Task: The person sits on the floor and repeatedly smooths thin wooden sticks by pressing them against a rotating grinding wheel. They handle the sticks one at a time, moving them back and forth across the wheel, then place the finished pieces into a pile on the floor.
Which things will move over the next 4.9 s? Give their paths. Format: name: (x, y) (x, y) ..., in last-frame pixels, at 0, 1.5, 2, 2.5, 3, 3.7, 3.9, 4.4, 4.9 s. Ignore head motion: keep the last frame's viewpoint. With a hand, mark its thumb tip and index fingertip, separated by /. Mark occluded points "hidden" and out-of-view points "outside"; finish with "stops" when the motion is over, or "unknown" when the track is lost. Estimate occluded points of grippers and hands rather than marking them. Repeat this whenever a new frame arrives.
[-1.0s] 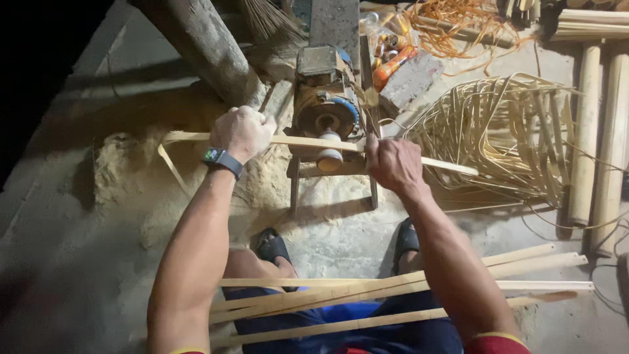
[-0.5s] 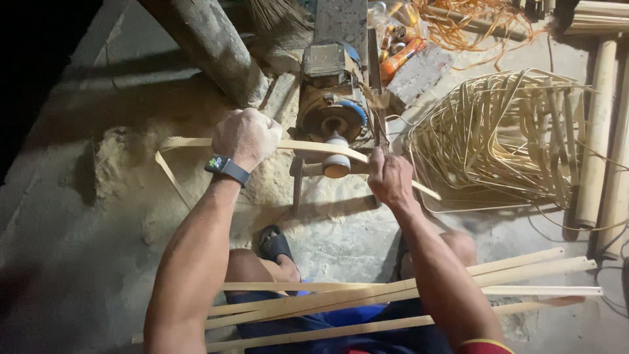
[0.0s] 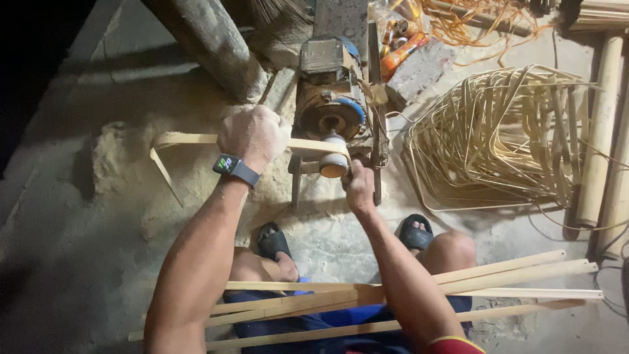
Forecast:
thin bent bamboo strip: (275, 143) (311, 180) (343, 193) (540, 159) hidden hidden hidden hidden hidden
long thin bamboo strip: (366, 288) (366, 288) (366, 288) (352, 293) (340, 290) (213, 164) (191, 144) (182, 137) (181, 139)
left hand: (285, 121)/(279, 126) (313, 177)/(314, 179) (323, 183)/(331, 190) (340, 293)/(338, 291) (324, 292)/(323, 284) (299, 140)/(283, 155) (275, 123)/(265, 140) (264, 116)/(259, 122) (272, 120)/(269, 130)
right hand: (358, 162)/(350, 181) (348, 177)/(336, 193) (401, 191)/(390, 188) (512, 172)/(560, 164) (438, 277)/(438, 268) (398, 153)/(399, 167) (375, 144)/(386, 169) (367, 142)/(371, 167) (366, 149)/(360, 169)

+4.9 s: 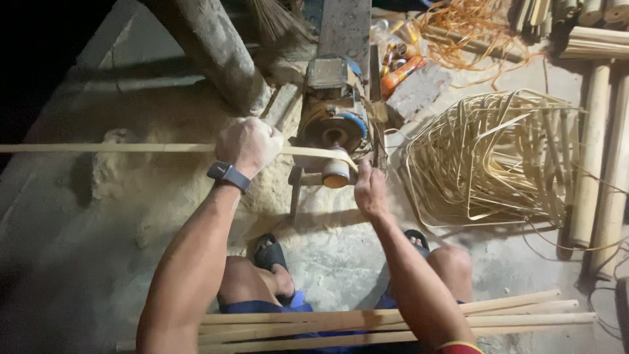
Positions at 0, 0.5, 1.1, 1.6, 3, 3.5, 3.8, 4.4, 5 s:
long thin bamboo strip: (187, 148) (197, 159) (250, 200) (288, 212) (302, 168) (287, 161) (283, 161) (280, 162) (291, 175)
left hand: (275, 131)/(272, 141) (286, 137)/(278, 144) (296, 156)/(292, 174) (310, 175)/(310, 178) (293, 137)/(276, 145) (276, 141)/(271, 145) (278, 140)/(273, 145) (290, 140)/(283, 147) (303, 160)/(300, 165)
right hand: (365, 161)/(359, 179) (347, 170)/(333, 176) (351, 165)/(334, 174) (352, 174)/(335, 184) (386, 167)/(392, 177) (372, 162)/(379, 184) (370, 166)/(371, 185) (344, 180)/(337, 192) (339, 182)/(331, 190)

